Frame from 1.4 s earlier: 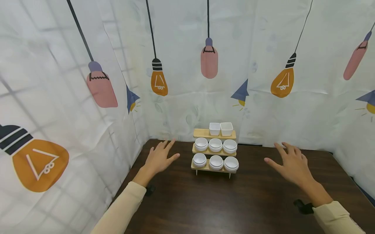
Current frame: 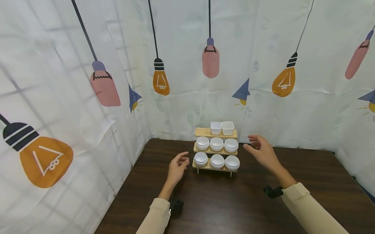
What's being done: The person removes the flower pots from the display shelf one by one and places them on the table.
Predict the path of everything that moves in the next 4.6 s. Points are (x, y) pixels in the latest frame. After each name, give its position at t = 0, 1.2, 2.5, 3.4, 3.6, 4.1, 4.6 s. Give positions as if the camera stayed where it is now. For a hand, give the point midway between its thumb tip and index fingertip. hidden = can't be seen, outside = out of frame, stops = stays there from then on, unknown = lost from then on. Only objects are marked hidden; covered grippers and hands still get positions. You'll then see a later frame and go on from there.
square white flower pot: (228, 128) (228, 128) (227, 128) (228, 128) (229, 128) (233, 129) (236, 129)
left hand: (183, 157) (189, 160) stops
right hand: (242, 141) (230, 128) (222, 125) (223, 126) (224, 126) (228, 127) (231, 127)

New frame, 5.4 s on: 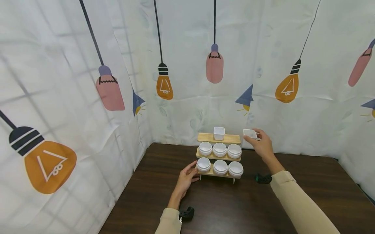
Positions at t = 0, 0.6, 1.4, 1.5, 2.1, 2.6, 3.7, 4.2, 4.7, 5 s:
square white flower pot: (250, 135) (254, 140) (257, 146) (257, 147) (258, 150) (256, 152) stops
right hand: (245, 133) (249, 138) (253, 144) (253, 145) (254, 148) (253, 151) stops

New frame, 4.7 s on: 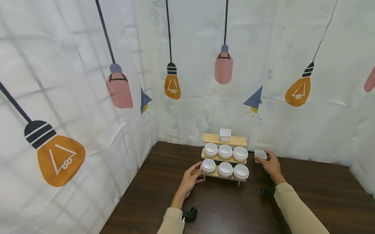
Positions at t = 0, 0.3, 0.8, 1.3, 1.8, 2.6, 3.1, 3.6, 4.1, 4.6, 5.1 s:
right hand: (257, 155) (257, 155) (259, 156) (263, 158) (262, 155) (237, 140) (228, 135) (225, 132) (222, 132) stops

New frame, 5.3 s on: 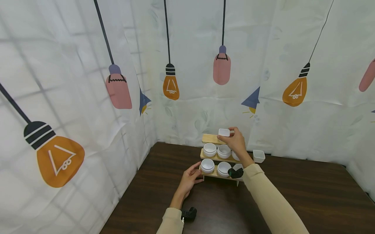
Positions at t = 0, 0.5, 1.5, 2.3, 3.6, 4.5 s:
square white flower pot: (224, 135) (224, 134) (226, 134) (227, 133) (241, 133) (249, 138)
right hand: (219, 133) (219, 134) (220, 133) (223, 132) (236, 131) (245, 135)

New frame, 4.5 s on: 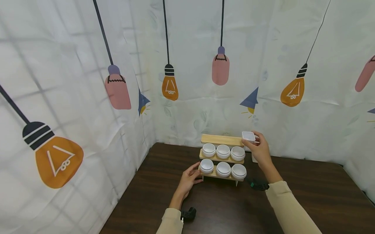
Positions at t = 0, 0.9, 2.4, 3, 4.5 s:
square white flower pot: (248, 138) (257, 143) (266, 151) (270, 153) (275, 156)
right hand: (244, 135) (253, 141) (263, 150) (266, 152) (273, 155)

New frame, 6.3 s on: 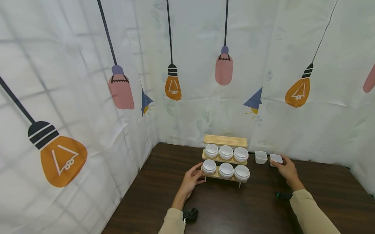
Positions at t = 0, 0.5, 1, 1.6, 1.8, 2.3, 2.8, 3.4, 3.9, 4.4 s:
right hand: (273, 159) (273, 159) (273, 158) (273, 158) (273, 158) (272, 158) (273, 158) (275, 160) (277, 165) (264, 163)

